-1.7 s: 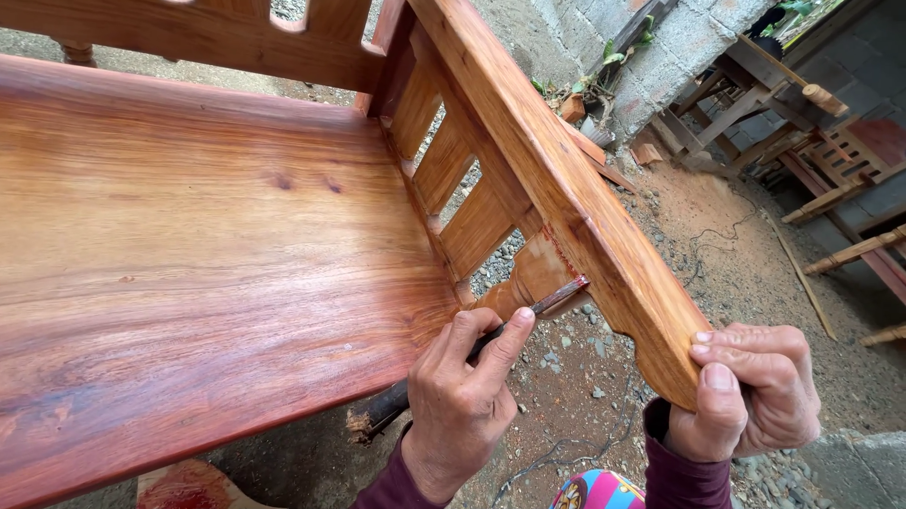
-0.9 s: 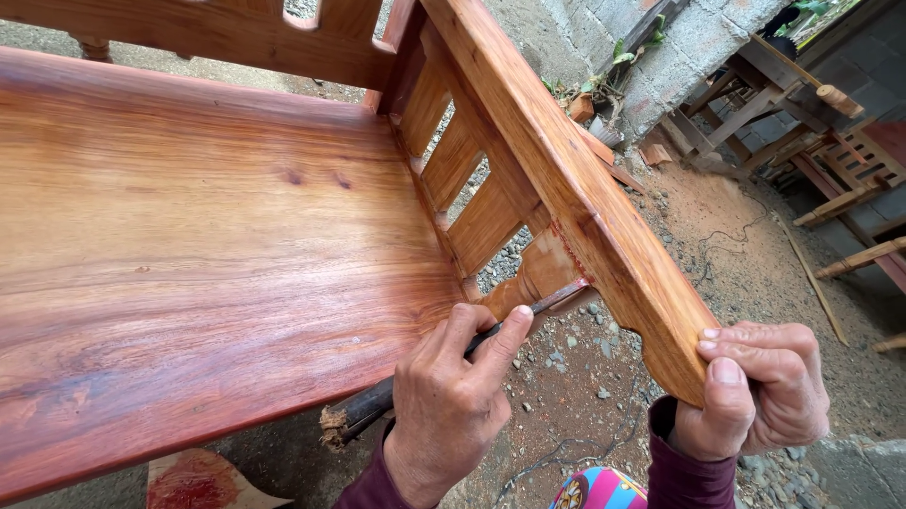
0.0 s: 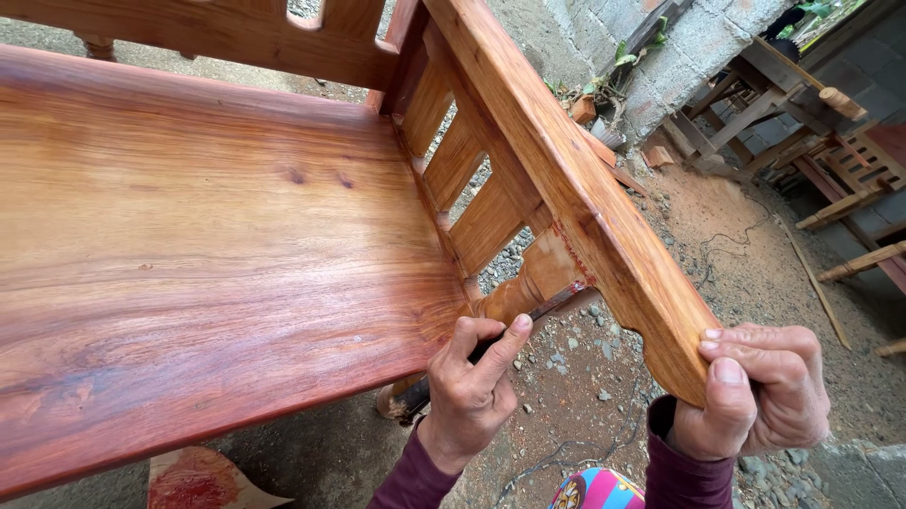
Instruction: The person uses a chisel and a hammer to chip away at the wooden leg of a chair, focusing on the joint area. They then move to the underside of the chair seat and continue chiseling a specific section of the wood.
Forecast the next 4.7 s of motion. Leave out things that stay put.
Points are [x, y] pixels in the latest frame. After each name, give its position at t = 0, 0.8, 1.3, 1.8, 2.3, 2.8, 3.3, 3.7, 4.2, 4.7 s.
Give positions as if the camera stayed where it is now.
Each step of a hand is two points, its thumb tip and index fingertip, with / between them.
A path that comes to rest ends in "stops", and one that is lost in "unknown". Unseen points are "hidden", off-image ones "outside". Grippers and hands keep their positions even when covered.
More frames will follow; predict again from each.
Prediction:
chisel with black-wrapped handle: [488, 349] [469, 348] [474, 331] [466, 336] [471, 334] [471, 326] [452, 339] [406, 316] [439, 290] [429, 334]
left hand: [499, 358]/[526, 314] [491, 360]/[523, 305] [493, 330]/[520, 284] [486, 339]/[513, 290] [490, 342]/[518, 294] [492, 327]/[519, 278] [481, 334]/[505, 285] [490, 283]/[496, 246] [518, 270]/[507, 250] [508, 298]/[503, 278]

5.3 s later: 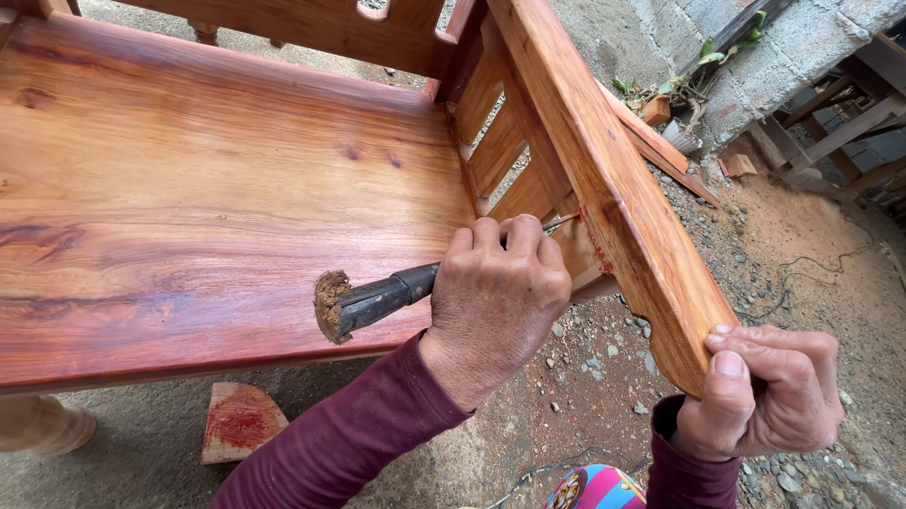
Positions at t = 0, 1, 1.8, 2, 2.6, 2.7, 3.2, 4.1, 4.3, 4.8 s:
chisel with black-wrapped handle: [453, 269] [456, 254] [455, 274] [462, 300] [443, 320] [448, 306] [456, 291] [476, 323] [491, 328] [510, 327]
left hand: [534, 265]/[522, 259] [541, 249]/[529, 244] [542, 268]/[531, 258] [548, 294]/[536, 275] [533, 318]/[523, 296] [529, 300]/[520, 284] [542, 290]/[531, 274] [508, 334]/[520, 280] [514, 335]/[522, 290] [526, 343]/[536, 303]

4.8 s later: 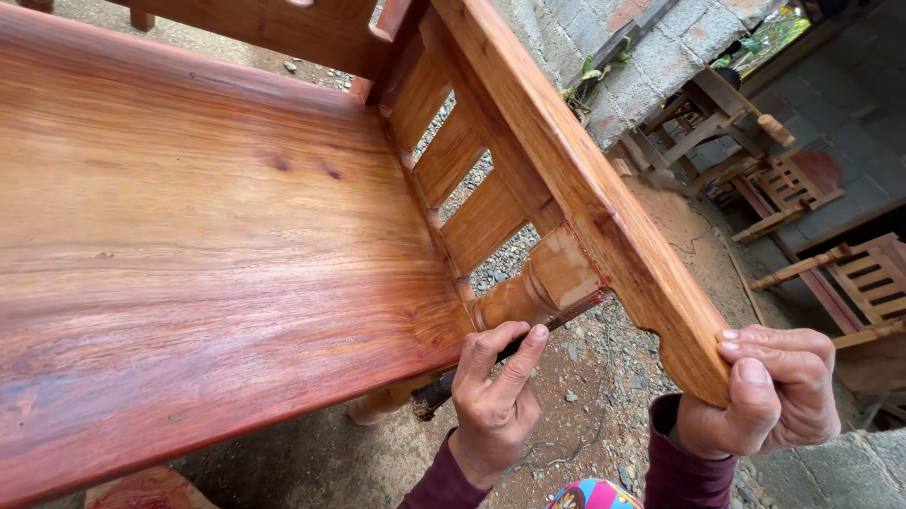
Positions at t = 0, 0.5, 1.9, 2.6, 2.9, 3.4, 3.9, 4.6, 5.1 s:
chisel with black-wrapped handle: [510, 351] [506, 345] [468, 364] [456, 359] [451, 366] [455, 299] [475, 325] [362, 418] outside
left hand: [522, 365]/[542, 324] [521, 356]/[545, 316] [522, 356]/[534, 310] [503, 375]/[530, 311] [510, 367]/[530, 310] [527, 273]/[525, 240] [548, 304]/[537, 300] [411, 409]/[434, 371] outside/[332, 495]
right hand: [753, 368]/[738, 353] [753, 370]/[736, 355] [757, 359]/[737, 357] [752, 355]/[734, 352] [751, 357]/[732, 355] [753, 351]/[734, 351] [752, 349]/[740, 351] [764, 421]/[751, 372] [487, 408]/[493, 369]

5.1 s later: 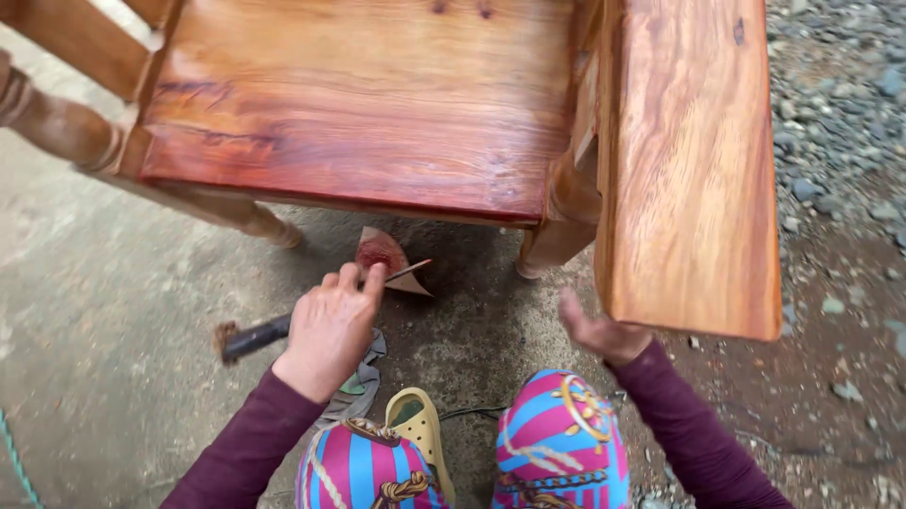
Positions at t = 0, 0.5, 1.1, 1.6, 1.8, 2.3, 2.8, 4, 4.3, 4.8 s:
chisel with black-wrapped handle: [326, 307] [324, 358] [327, 295] [340, 281] [346, 282] [350, 292] [409, 253] [431, 236] [433, 251] [451, 264]
left hand: [358, 311]/[376, 278] [337, 353]/[336, 329] [341, 295]/[337, 296] [354, 279]/[353, 280] [361, 281]/[358, 281] [341, 303]/[362, 281] [408, 255]/[432, 243] [430, 240]/[455, 231] [431, 253]/[454, 244] [438, 279]/[460, 259]
right hand: [570, 301]/[589, 265] [533, 290]/[524, 259] [519, 367]/[529, 323] [520, 398]/[538, 353] [523, 409]/[544, 363] [547, 381]/[579, 338] [542, 259]/[618, 216] [548, 258]/[612, 217] [552, 259]/[611, 219] [561, 260]/[615, 217]

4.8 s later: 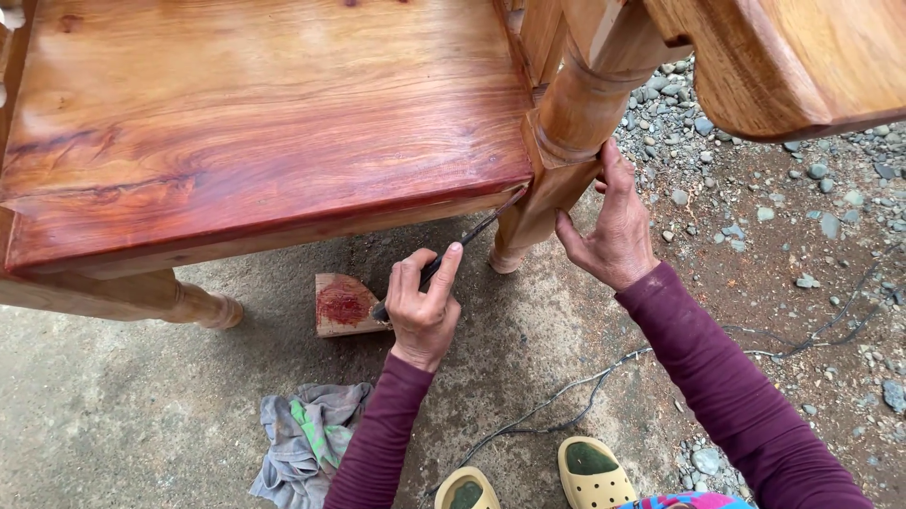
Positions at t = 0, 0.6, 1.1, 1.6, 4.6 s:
chisel with black-wrapped handle: [446, 256] [457, 243] [468, 246] [469, 252] [302, 352]
left hand: [435, 280]/[458, 244] [444, 266]/[463, 236] [458, 270]/[474, 236] [459, 276]/[475, 242] [327, 344]/[328, 338]
right hand: [560, 215]/[614, 139] [564, 212]/[616, 139] [565, 211]/[618, 139] [569, 213]/[621, 138] [766, 211]/[815, 161]

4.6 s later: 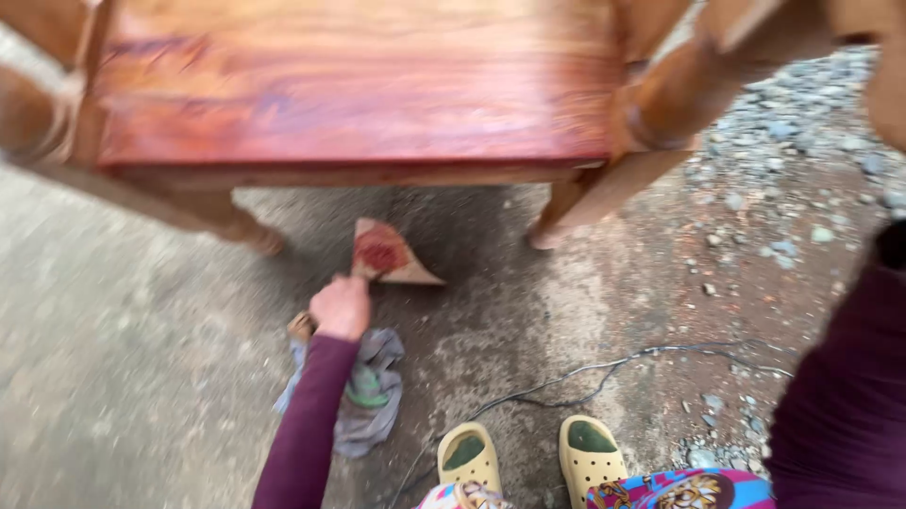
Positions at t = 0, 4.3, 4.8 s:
chisel with black-wrapped handle: [337, 297] [525, 77] [512, 61]
left hand: [360, 293]/[362, 288] [544, 111]/[557, 93] [522, 103]/[545, 83]
right hand: [835, 242]/[904, 200] outside outside

